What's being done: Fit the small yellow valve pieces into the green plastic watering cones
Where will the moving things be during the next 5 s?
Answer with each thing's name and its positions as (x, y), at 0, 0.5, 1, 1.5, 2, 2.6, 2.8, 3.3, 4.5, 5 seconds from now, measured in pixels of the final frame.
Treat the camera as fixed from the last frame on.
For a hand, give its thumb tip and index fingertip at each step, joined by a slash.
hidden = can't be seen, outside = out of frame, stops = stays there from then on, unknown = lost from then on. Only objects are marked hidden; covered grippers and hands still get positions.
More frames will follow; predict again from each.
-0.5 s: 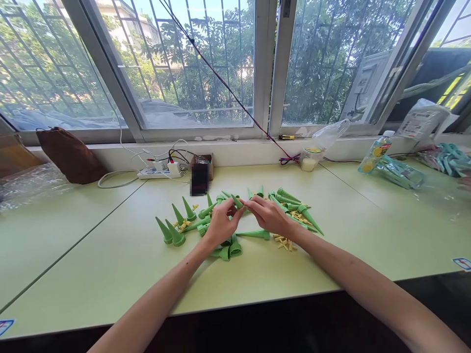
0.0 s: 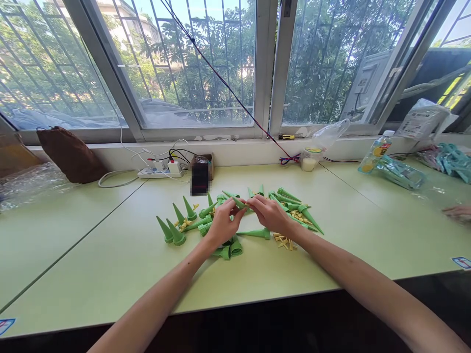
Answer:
green plastic watering cone: (236, 201) (238, 203) (238, 207) (239, 209) (240, 212) stops
left hand: (246, 208)/(248, 206) (246, 209)/(248, 208) (245, 209)/(251, 206) (245, 210)/(251, 206) (247, 212)/(252, 210) (248, 215)/(254, 212) (248, 216)/(254, 213) (245, 211)/(250, 209) stops
right hand: (252, 206)/(244, 205) (250, 206)/(247, 206) (250, 208)/(248, 210) (250, 208)/(249, 212) (252, 207)/(250, 212) (252, 206)/(254, 214) (252, 206)/(254, 213) (250, 206)/(250, 208) (250, 207)/(245, 207) (251, 206)/(256, 214)

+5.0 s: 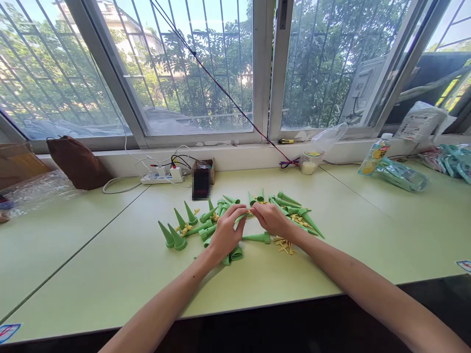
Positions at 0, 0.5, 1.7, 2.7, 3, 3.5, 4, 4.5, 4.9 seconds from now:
left hand: (245, 216)/(252, 213) (244, 212)/(244, 200) (246, 211)/(244, 203) (245, 210)/(242, 202) (246, 211)/(243, 204) (246, 213)/(246, 207) stops
right hand: (251, 210)/(256, 218) (253, 208)/(251, 211) (252, 211)/(258, 219) (248, 216)/(246, 212) (249, 214)/(249, 216) (250, 212)/(256, 220) stops

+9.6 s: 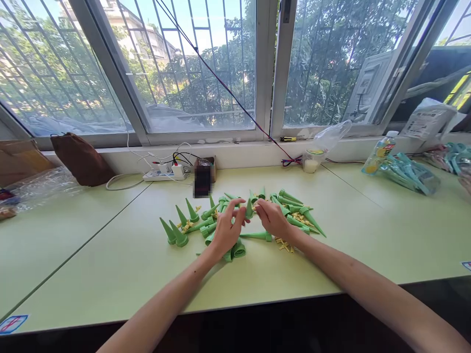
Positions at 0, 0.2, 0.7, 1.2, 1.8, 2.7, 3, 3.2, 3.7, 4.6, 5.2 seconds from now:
left hand: (245, 207)/(246, 203) (247, 208)/(247, 204) (250, 209)/(247, 205) (254, 217)/(249, 206) (252, 213)/(244, 202) (245, 209)/(250, 207) (240, 202)/(246, 206) (242, 204)/(248, 208) (248, 212)/(248, 204) (254, 218)/(248, 201) (256, 218)/(249, 202)

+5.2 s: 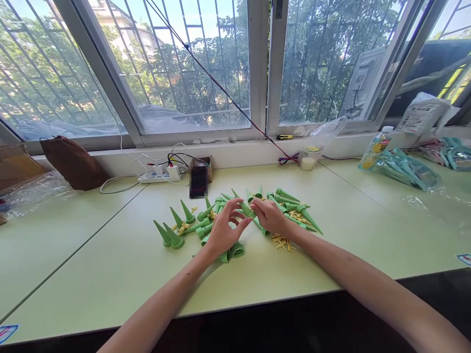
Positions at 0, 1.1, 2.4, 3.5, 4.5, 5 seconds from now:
left hand: (252, 218)/(244, 202) (252, 219)/(244, 200) (252, 219)/(235, 190) stops

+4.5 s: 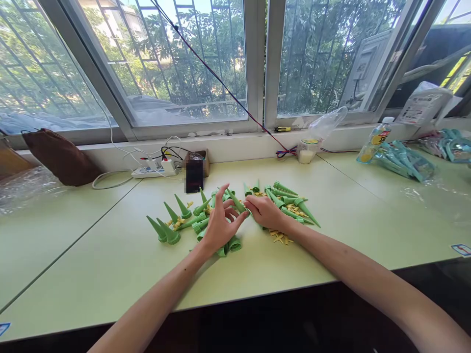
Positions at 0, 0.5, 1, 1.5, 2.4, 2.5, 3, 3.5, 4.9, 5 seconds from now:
left hand: (248, 212)/(231, 184) (247, 213)/(231, 182) (247, 213)/(241, 189) (247, 214)/(241, 187) (247, 214)/(238, 186) (246, 214)/(240, 188) (247, 215)/(243, 192) (246, 215)/(233, 184) (242, 210)/(250, 200) (241, 210)/(250, 200)

